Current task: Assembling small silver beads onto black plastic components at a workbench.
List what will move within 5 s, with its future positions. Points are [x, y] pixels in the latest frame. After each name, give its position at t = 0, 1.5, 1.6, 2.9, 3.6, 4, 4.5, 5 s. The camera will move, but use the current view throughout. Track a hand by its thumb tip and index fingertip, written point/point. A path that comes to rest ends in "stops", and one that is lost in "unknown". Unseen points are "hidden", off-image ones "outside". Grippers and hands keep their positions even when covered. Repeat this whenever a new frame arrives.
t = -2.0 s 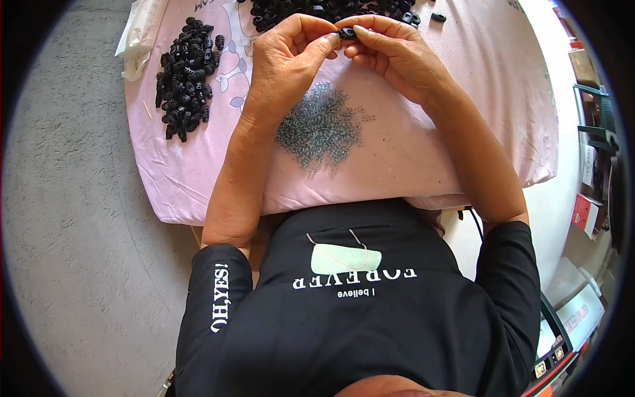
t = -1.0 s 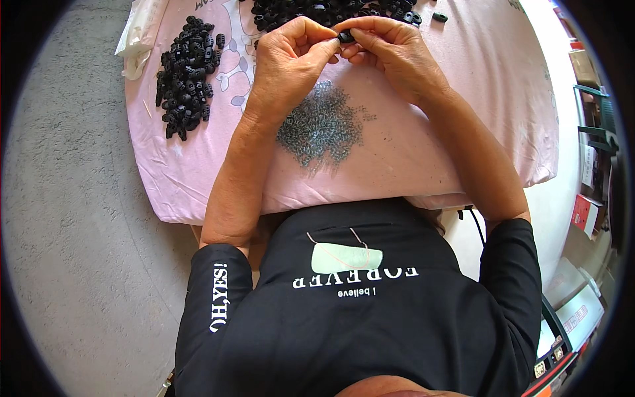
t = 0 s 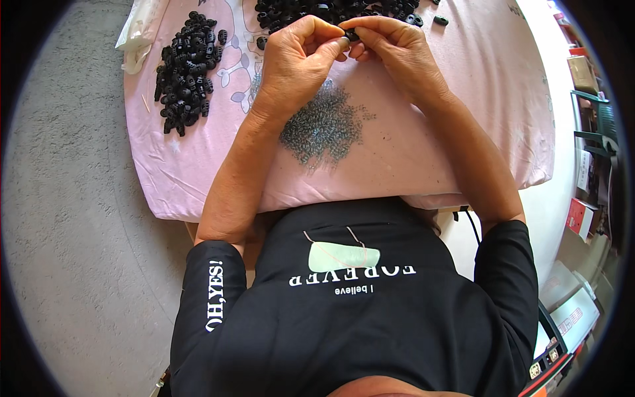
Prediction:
black plastic cord lock: [351, 35] [348, 38] [349, 38] [345, 41] [190, 39] hidden hidden hidden
left hand: [342, 42]/[344, 37] [363, 61]/[348, 26] [363, 60]/[349, 25] [357, 57]/[349, 30] [200, 39]/[187, 32] [218, 25]/[213, 18] [235, 18]/[234, 11] [262, 16]/[260, 10]
right hand: [361, 31]/[345, 24] [361, 30]/[339, 26] [361, 30]/[339, 26] [357, 36]/[331, 21] outside [422, 7]/[424, 5] [399, 15]/[395, 10] [378, 32]/[375, 24]

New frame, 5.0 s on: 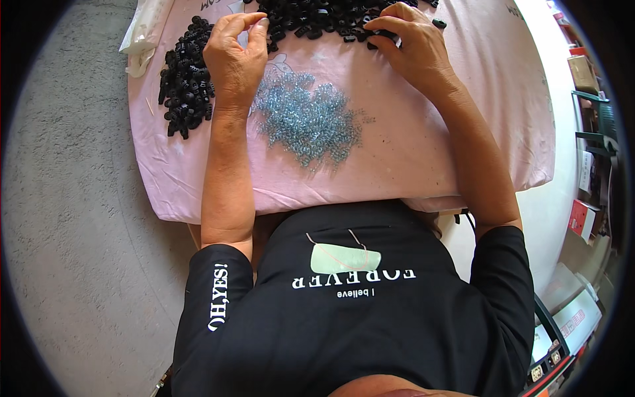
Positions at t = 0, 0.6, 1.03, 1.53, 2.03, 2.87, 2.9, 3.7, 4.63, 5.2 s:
black plastic cord lock: [383, 33] [372, 16] [363, 24] [355, 42] [352, 39] [351, 43] [352, 42] [363, 44] stops
small silver spring: hidden hidden hidden [325, 70] [328, 60] [329, 47] [329, 47] [342, 48] stops
left hand: [264, 21]/[263, 15] [317, 81]/[317, 76] [319, 66]/[318, 61] [321, 73]/[320, 63] [321, 61]/[326, 54] [321, 47]/[327, 41] [321, 46]/[327, 41] [337, 52]/[340, 44] stops
right hand: [378, 37]/[375, 29] [380, 20]/[371, 15] [372, 24]/[363, 18] [359, 43]/[344, 35] [358, 47]/[344, 31] [355, 47]/[339, 37] [356, 47]/[340, 37] [349, 53]/[346, 43] [349, 51]/[344, 39] [351, 51]/[343, 38]

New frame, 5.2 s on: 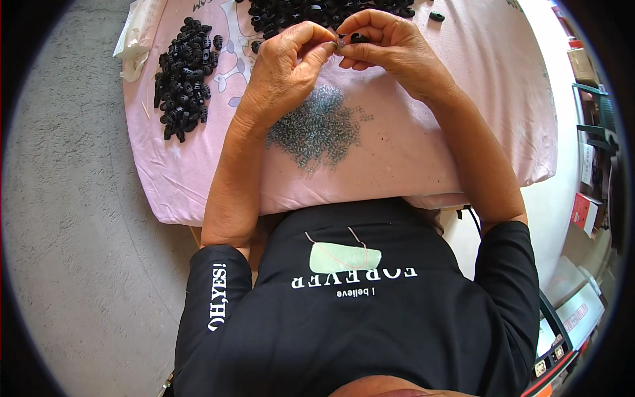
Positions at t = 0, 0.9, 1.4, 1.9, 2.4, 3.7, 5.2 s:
small silver spring: [339, 43] [339, 45] [339, 47] [339, 47] [339, 48] [333, 43] [323, 37]
left hand: [331, 47]/[333, 43] [335, 50]/[333, 43] [333, 52]/[334, 45] [331, 49]/[334, 42] [333, 51]/[338, 40] [327, 45]/[332, 42] [318, 40]/[316, 35]
right hand: [346, 47]/[337, 34] [345, 47]/[337, 35] [343, 50]/[335, 35] [347, 45]/[336, 36] [347, 42]/[337, 36] [344, 46]/[333, 36] [362, 31]/[341, 25]

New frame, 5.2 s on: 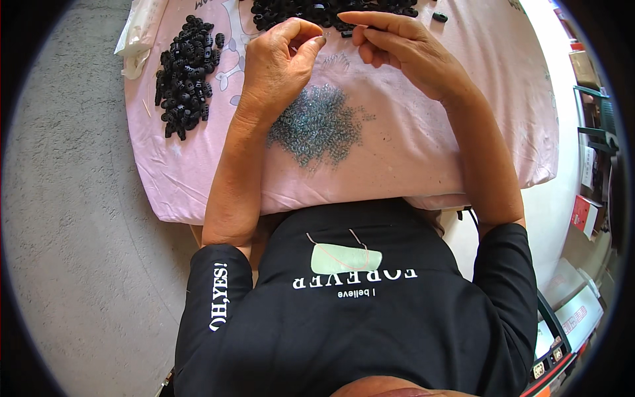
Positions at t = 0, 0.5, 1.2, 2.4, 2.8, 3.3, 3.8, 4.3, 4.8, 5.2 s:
black plastic cord lock: hidden [353, 34] [349, 38] [364, 28] [389, 7] [381, 10] [378, 12] [363, 22] stops
small black plastic plunger: hidden hidden hidden hidden hidden hidden [334, 23] [349, 23] stops
left hand: [320, 40]/[318, 34] [328, 38]/[326, 31] [328, 39]/[329, 34] [337, 39]/[335, 35] [337, 34]/[347, 27] [339, 38]/[338, 34] [333, 25]/[333, 21] [340, 25]/[345, 22] stops
right hand: [364, 31]/[343, 25] [358, 36]/[343, 31] [359, 34]/[349, 33] [374, 18]/[363, 22] [396, 2]/[390, 3] [388, 4]/[381, 6] [386, 5]/[377, 9] [380, 14]/[368, 16] [368, 17]/[354, 16] [370, 16]/[355, 14]

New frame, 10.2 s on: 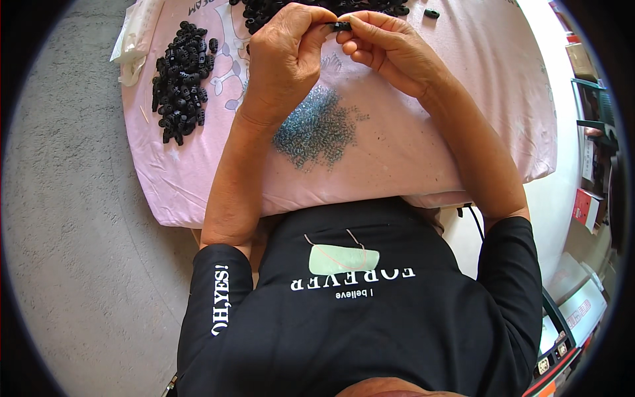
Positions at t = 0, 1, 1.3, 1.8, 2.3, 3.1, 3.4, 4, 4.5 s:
black plastic cord lock: [342, 26] [339, 26] [345, 25] [345, 32] [344, 38] [341, 37] [343, 33] [338, 38] [207, 36]
left hand: [326, 24]/[333, 19] [327, 21]/[333, 17] [335, 32]/[336, 26] [345, 48]/[339, 18] [349, 54]/[346, 23] [346, 48]/[344, 24] [351, 50]/[345, 20] [348, 49]/[337, 26] [219, 36]/[205, 29]
right hand: [359, 18]/[339, 22] [361, 21]/[339, 19] [360, 19]/[334, 16] [355, 20]/[334, 19] [351, 23]/[338, 30] [349, 25]/[338, 28] [356, 24]/[339, 20] [348, 31]/[326, 15] [370, 10]/[349, 8]

